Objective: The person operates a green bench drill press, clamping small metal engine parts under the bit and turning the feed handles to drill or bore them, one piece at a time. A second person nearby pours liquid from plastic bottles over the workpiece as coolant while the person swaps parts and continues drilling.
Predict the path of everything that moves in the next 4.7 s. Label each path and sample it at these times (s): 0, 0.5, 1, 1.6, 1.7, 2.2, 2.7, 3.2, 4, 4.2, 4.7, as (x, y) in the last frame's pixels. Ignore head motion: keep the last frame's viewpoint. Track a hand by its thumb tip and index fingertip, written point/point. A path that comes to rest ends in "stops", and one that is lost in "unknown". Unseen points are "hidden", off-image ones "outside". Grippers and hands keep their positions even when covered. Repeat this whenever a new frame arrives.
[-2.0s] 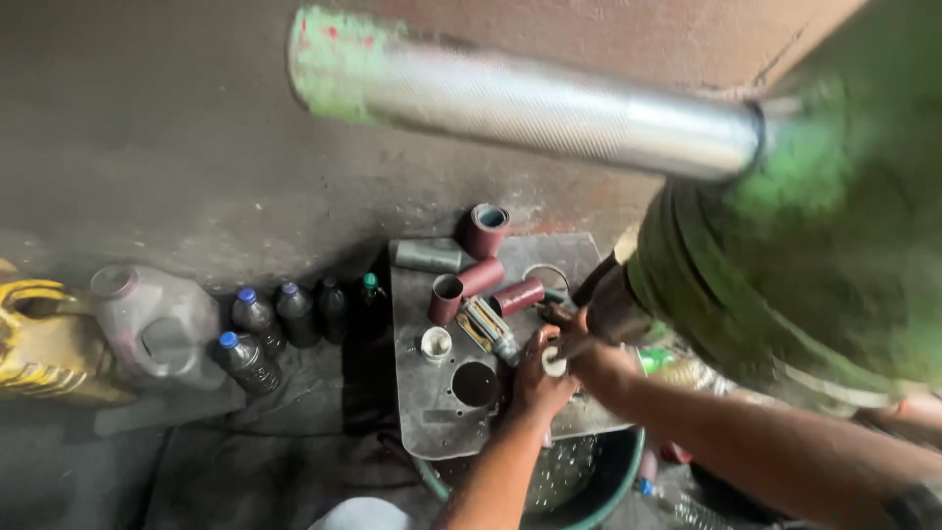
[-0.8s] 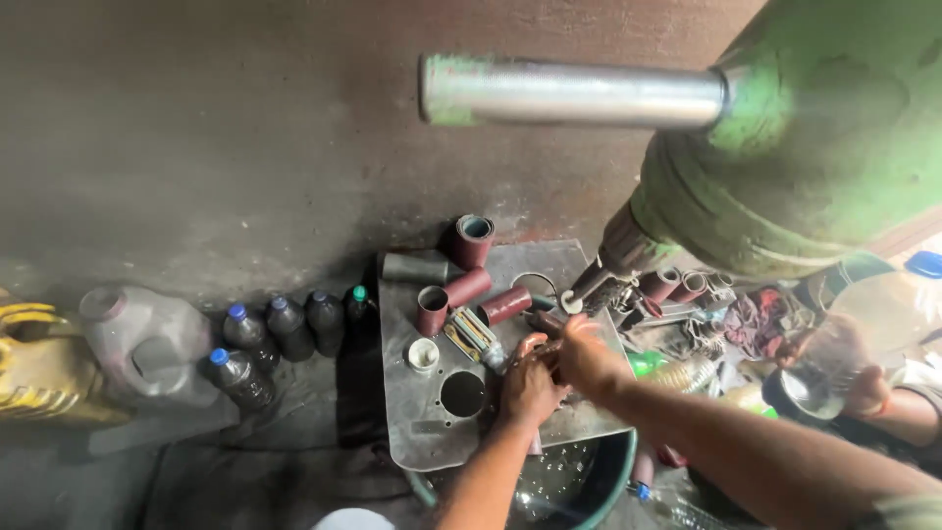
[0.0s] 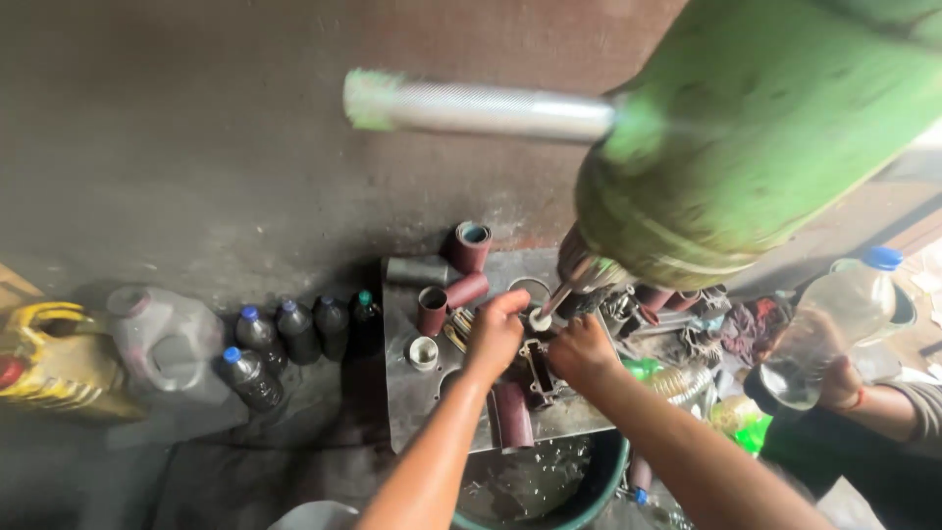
green two-handled drill: (736, 132) (621, 141) (651, 178) (656, 183) (660, 175) (641, 166) (664, 184) (653, 185) (672, 183) (675, 177) (665, 198)
honing tool with red collar: hidden (575, 330) (575, 330) (575, 330) (575, 330) (575, 330) (565, 327) (564, 332) (561, 344) stops
left hand: (515, 318)/(524, 295) (572, 276)/(550, 216) (588, 269)/(576, 235) (573, 278)/(569, 227) (568, 280)/(552, 214) unknown
right hand: (567, 359)/(569, 352) (735, 276)/(790, 216) (701, 250)/(792, 198) (720, 244)/(771, 160) (719, 237)/(773, 154) (736, 214)/(764, 141) unknown

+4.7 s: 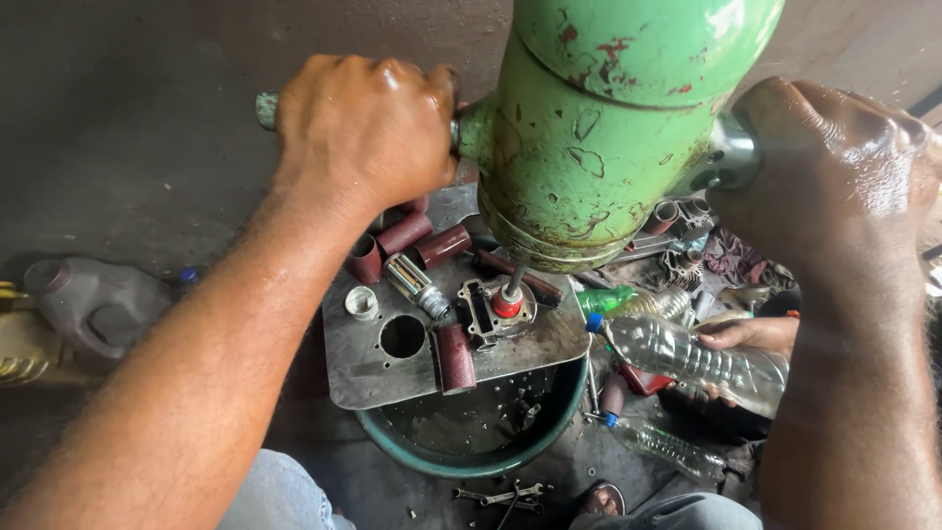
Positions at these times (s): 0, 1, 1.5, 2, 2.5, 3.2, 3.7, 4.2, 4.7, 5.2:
green two-handled drill: (601, 132) (593, 104) (593, 129) (592, 151) (606, 103) (588, 149) (596, 110) (583, 139) (591, 161) (599, 106)
honing tool with red collar: (508, 302) (502, 287) (507, 293) (507, 293) (511, 284) (512, 290) (510, 279) (514, 300) (521, 297) (519, 286)
left hand: (440, 153)/(428, 96) (426, 113)/(423, 84) (440, 139)/(431, 91) (437, 164)/(430, 155) (439, 106)/(438, 71) (451, 161)/(446, 117) (439, 124)/(431, 103) (424, 126)/(430, 98) (448, 171)/(444, 161) (433, 97)/(432, 54)
right hand: (723, 172)/(743, 127) (720, 154)/(740, 79) (713, 166)/(738, 118) (692, 177)/(695, 118) (737, 161)/(760, 77) (694, 167)/(707, 121) (717, 148)/(723, 68) (715, 164)/(741, 135) (693, 174)/(698, 123) (743, 164)/(769, 108)

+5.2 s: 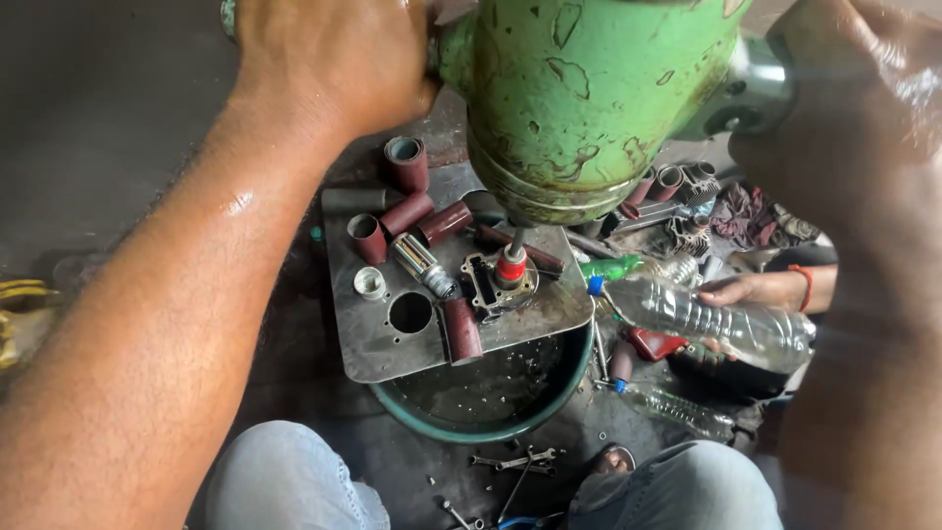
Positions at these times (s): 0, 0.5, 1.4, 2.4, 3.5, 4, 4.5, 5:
green two-handled drill: (586, 74) (560, 119) (577, 104) (578, 80) (583, 74) (565, 118) (565, 133) (566, 111)
honing tool with red collar: (509, 266) (502, 284) (499, 278) (499, 264) (503, 259) (499, 285) stops
left hand: (413, 74)/(408, 28) (414, 134)/(418, 81) (413, 111)/(417, 44) (417, 108)/(402, 50) (422, 102)/(414, 70) (422, 154)/(419, 84) (426, 164)/(420, 168) (412, 131)/(418, 74)
right hand: (742, 129)/(767, 65) (705, 126)/(715, 122) (722, 135)/(747, 102) (725, 130)/(749, 72) (719, 111)/(730, 46) (701, 138)/(717, 118) (676, 155)/(669, 102) (705, 138)/(719, 103)

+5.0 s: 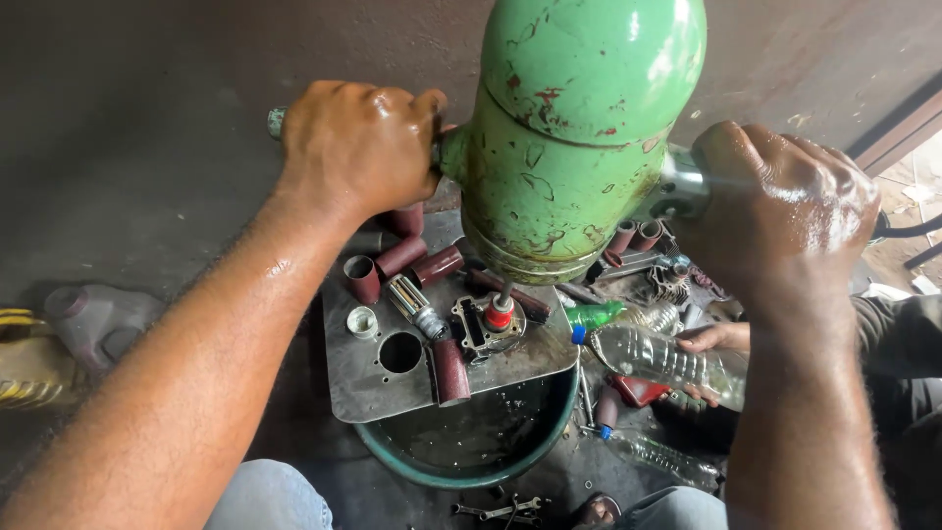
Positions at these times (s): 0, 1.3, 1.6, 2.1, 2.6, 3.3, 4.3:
green two-handled drill: (567, 155) (590, 145) (581, 163) (596, 116) (574, 155) (582, 138) (582, 136)
honing tool with red collar: (499, 314) (495, 302) stops
left hand: (421, 165)/(429, 113) (443, 151)/(447, 97) (445, 168)/(451, 140) (443, 129)/(443, 106) (445, 173)/(435, 124) (421, 148)/(423, 116) (429, 165)/(413, 159)
right hand: (695, 186)/(708, 156) (695, 200)/(718, 149) (662, 187)/(682, 149) (706, 157)/(722, 94) (676, 190)/(698, 159) (705, 177)/(718, 134) (689, 174)/(693, 115)

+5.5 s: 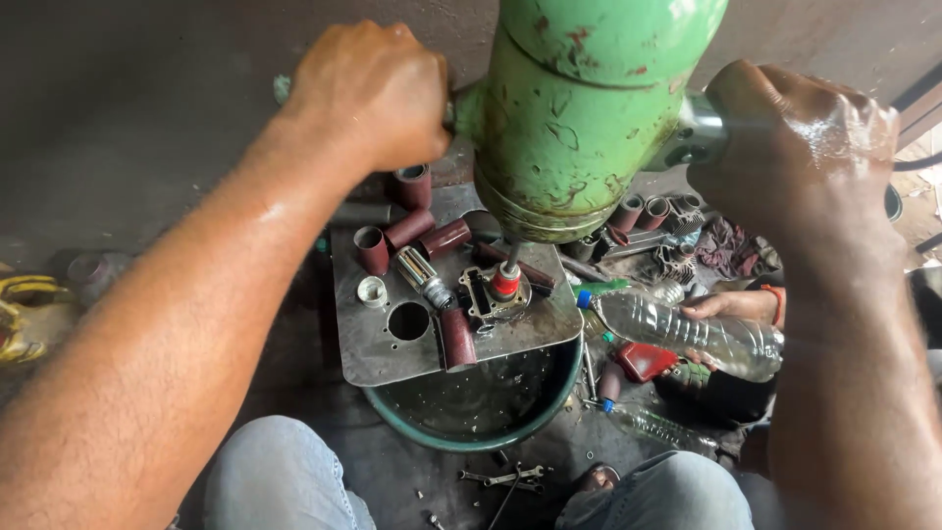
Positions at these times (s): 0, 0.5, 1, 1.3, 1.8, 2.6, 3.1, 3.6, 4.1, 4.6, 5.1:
green two-handled drill: (577, 110) (584, 140) (596, 135) (588, 119) (585, 146) (588, 127) (595, 143) (595, 121) (580, 156) (596, 111) (600, 112)
left hand: (418, 134)/(412, 113) (436, 166)/(433, 143) (448, 175)/(434, 166) (422, 134)/(431, 104) (442, 178)/(431, 170) (421, 150)/(430, 128) (451, 184)/(439, 178) (426, 130)/(442, 106) (438, 184)/(427, 177) (440, 137)/(431, 128) (457, 146)/(442, 130)
right hand: (713, 149)/(721, 105) (706, 170)/(728, 152) (699, 158)/(700, 96) (729, 145)/(745, 129) (701, 171)/(706, 144) (710, 167)/(734, 141) (695, 166)/(702, 124) (727, 170)/(750, 137) (684, 174)/(697, 147) (703, 138)/(715, 69) (698, 145)/(695, 59)

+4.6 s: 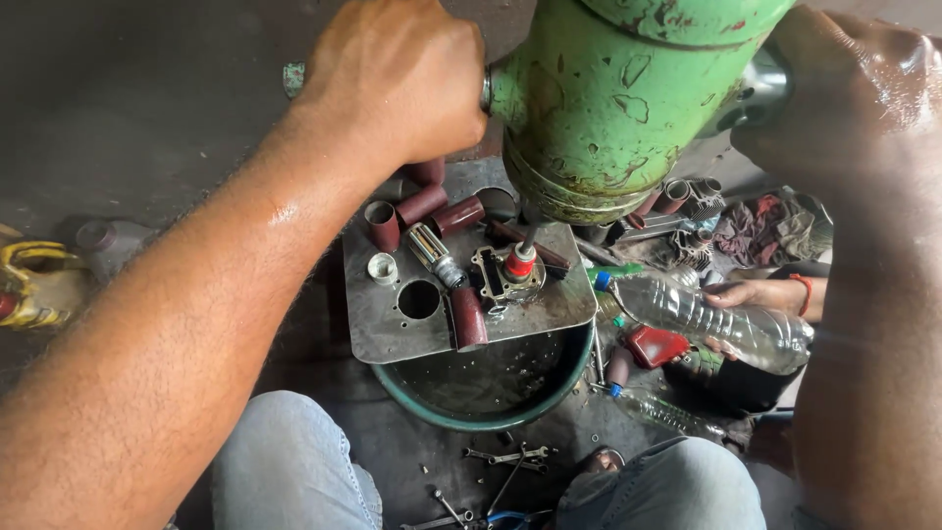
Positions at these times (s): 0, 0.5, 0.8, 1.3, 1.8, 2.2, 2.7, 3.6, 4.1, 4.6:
green two-handled drill: (621, 81) (625, 82) (625, 87) (623, 96) (636, 118) (631, 103) (643, 104) (627, 106) (588, 78) (643, 20)
honing tool with red collar: (520, 262) (522, 262) (522, 264) (521, 266) (521, 267) (527, 262) stops
left hand: (447, 108)/(437, 99) (465, 119)/(450, 101) (460, 122)/(445, 108) (460, 128)/(449, 120) (466, 155)/(455, 168) (467, 134)/(439, 119) (484, 123)/(473, 121) (469, 123)/(459, 111) (476, 24)/(499, 14) (503, 89)/(502, 3)
right hand: (737, 113)/(757, 34) (730, 122)/(735, 22) (731, 113)/(747, 32) (720, 122)/(744, 64) (709, 93)/(739, 71) (738, 120)/(750, 46) (726, 113)/(746, 45) (713, 117)/(761, 48) (650, 231)/(768, 132) (607, 212)/(646, 153)

